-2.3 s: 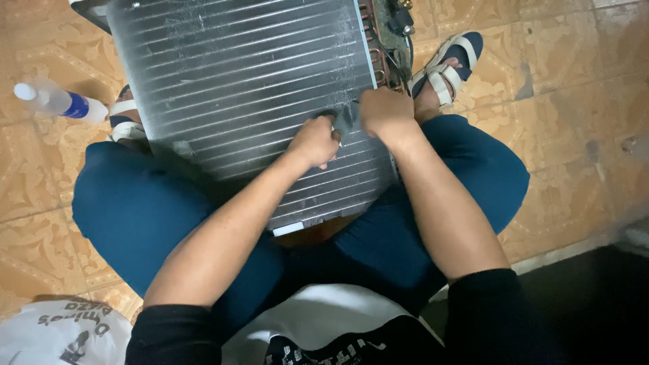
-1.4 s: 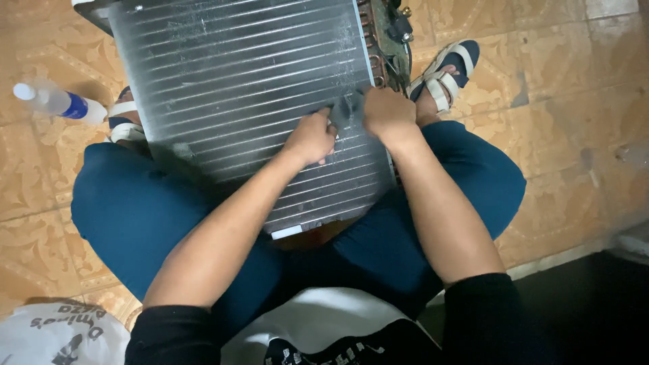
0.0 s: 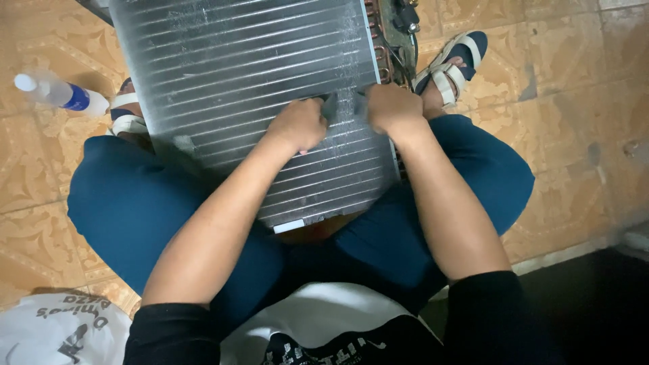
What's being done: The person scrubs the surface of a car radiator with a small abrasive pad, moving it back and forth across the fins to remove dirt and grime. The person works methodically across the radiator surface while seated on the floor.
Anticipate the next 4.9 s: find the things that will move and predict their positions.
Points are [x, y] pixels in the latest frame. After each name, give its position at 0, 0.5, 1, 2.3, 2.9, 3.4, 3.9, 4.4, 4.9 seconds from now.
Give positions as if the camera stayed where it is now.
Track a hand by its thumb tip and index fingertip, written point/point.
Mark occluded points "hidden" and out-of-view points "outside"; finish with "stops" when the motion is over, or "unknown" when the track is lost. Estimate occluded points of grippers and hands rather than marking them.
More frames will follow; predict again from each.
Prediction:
flat gray scrubbing pad: [329, 107] [333, 112] [332, 116] [335, 116] [333, 116] [329, 110] [331, 128] stops
flat gray scrubbing pad: [360, 104] [351, 109] [347, 112] [349, 112] [348, 108] [351, 107] [350, 124] stops
left hand: [320, 121]/[318, 117] [322, 126]/[318, 112] [321, 131]/[320, 122] [325, 130]/[324, 127] [326, 133]/[324, 129] [319, 126]/[318, 119] [318, 140]/[320, 131] [326, 136]/[324, 125] [328, 139]/[325, 129]
right hand: [380, 111]/[376, 110] [370, 113]/[365, 113] [369, 118]/[366, 120] [369, 117]/[367, 117] [365, 108]/[359, 108] [371, 111]/[375, 113] [369, 121]/[372, 125] stops

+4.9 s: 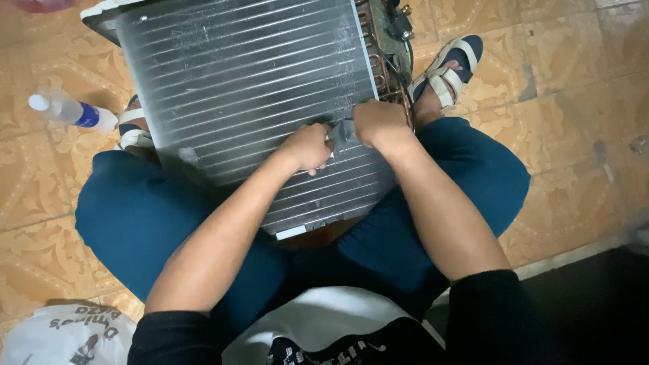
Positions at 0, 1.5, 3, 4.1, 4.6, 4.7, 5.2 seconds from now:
flat gray scrubbing pad: [336, 136] [337, 136] [323, 143] [313, 120] [295, 129] [291, 132] [272, 138]
flat gray scrubbing pad: [348, 129] [350, 124] [348, 141] [347, 129] [338, 146] [337, 143] [377, 19]
left hand: [328, 147]/[325, 138] [330, 149]/[328, 148] [311, 159]/[309, 159] [302, 146]/[304, 115] [288, 152]/[282, 130] [284, 161]/[274, 144] [263, 157]/[249, 156]
right hand: [371, 131]/[369, 132] [366, 129]/[367, 131] [358, 146]/[367, 141] [365, 143]/[368, 132] [352, 166]/[343, 133] [351, 166]/[348, 132] [391, 57]/[392, 31]

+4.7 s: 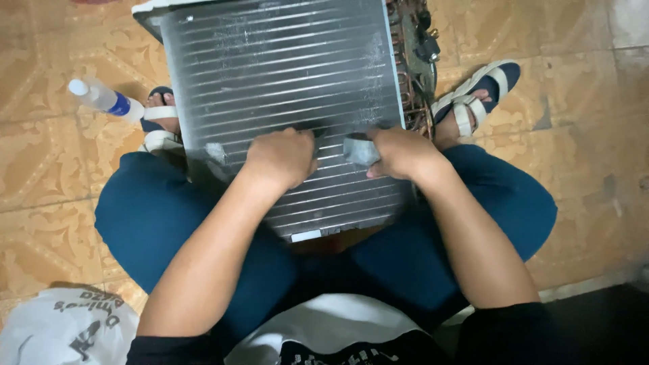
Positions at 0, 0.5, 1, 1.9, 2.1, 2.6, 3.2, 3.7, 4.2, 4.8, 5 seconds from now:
flat gray scrubbing pad: [317, 136] [303, 141] [284, 133] [345, 149] [349, 143] [341, 109] [362, 49] [364, 48] [343, 84] [338, 126] [339, 131]
flat gray scrubbing pad: [360, 150] [423, 32] [387, 99] [384, 154] [378, 149] [379, 118] [352, 68] [350, 68] [361, 58] [371, 127] [372, 136]
left hand: [308, 165]/[299, 147] [292, 159]/[278, 157] [260, 150]/[268, 138] [325, 172]/[336, 157] [331, 164]/[333, 147] [327, 138]/[318, 109] [347, 85]/[350, 78] [337, 84]/[344, 81] [336, 78]/[344, 79] [315, 143]/[317, 126] [312, 148]/[318, 135]
right hand: [373, 174]/[372, 141] [433, 71]/[437, 45] [398, 124]/[410, 113] [400, 159]/[406, 156] [385, 163]/[396, 151] [384, 143]/[403, 117] [374, 87]/[378, 69] [367, 90]/[363, 82] [374, 80]/[371, 90] [377, 149]/[391, 130] [381, 153]/[390, 144]

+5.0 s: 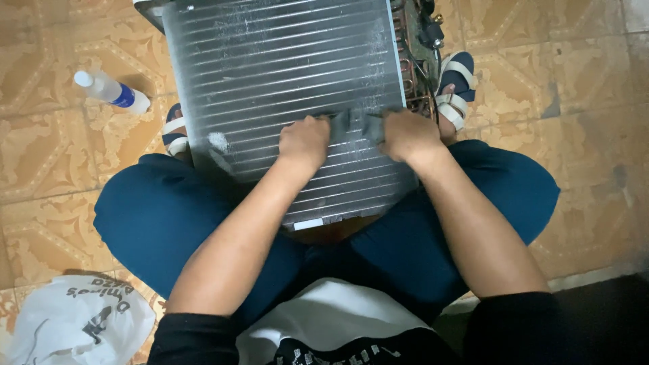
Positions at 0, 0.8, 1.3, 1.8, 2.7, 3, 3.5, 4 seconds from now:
flat gray scrubbing pad: [340, 124] [344, 127] [353, 130] [353, 134] [347, 130] [345, 131] [344, 124] [351, 131]
flat gray scrubbing pad: [373, 128] [377, 128] [374, 124] [376, 129] [381, 111] [380, 122] [381, 122] [385, 125]
left hand: [312, 141]/[318, 128] [319, 141]/[328, 126] [329, 147]/[340, 124] [326, 146]/[339, 130] [321, 140]/[331, 125] [320, 140]/[329, 126] [320, 140]/[327, 126] [331, 147]/[342, 134]
right hand: [383, 145]/[392, 136] [396, 137]/[397, 129] [392, 140]/[399, 122] [388, 142]/[395, 130] [390, 125]/[400, 121] [394, 135]/[404, 135] [406, 132]/[404, 132] [410, 139]/[408, 135]

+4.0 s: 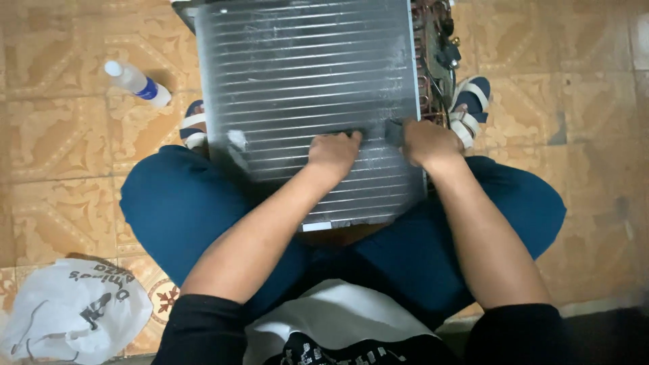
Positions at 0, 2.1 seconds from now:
flat gray scrubbing pad: [394, 133] [429, 126]
left hand: [340, 149]/[351, 138] [417, 105]/[415, 100]
right hand: [418, 148]/[415, 145] [430, 110]/[428, 68]

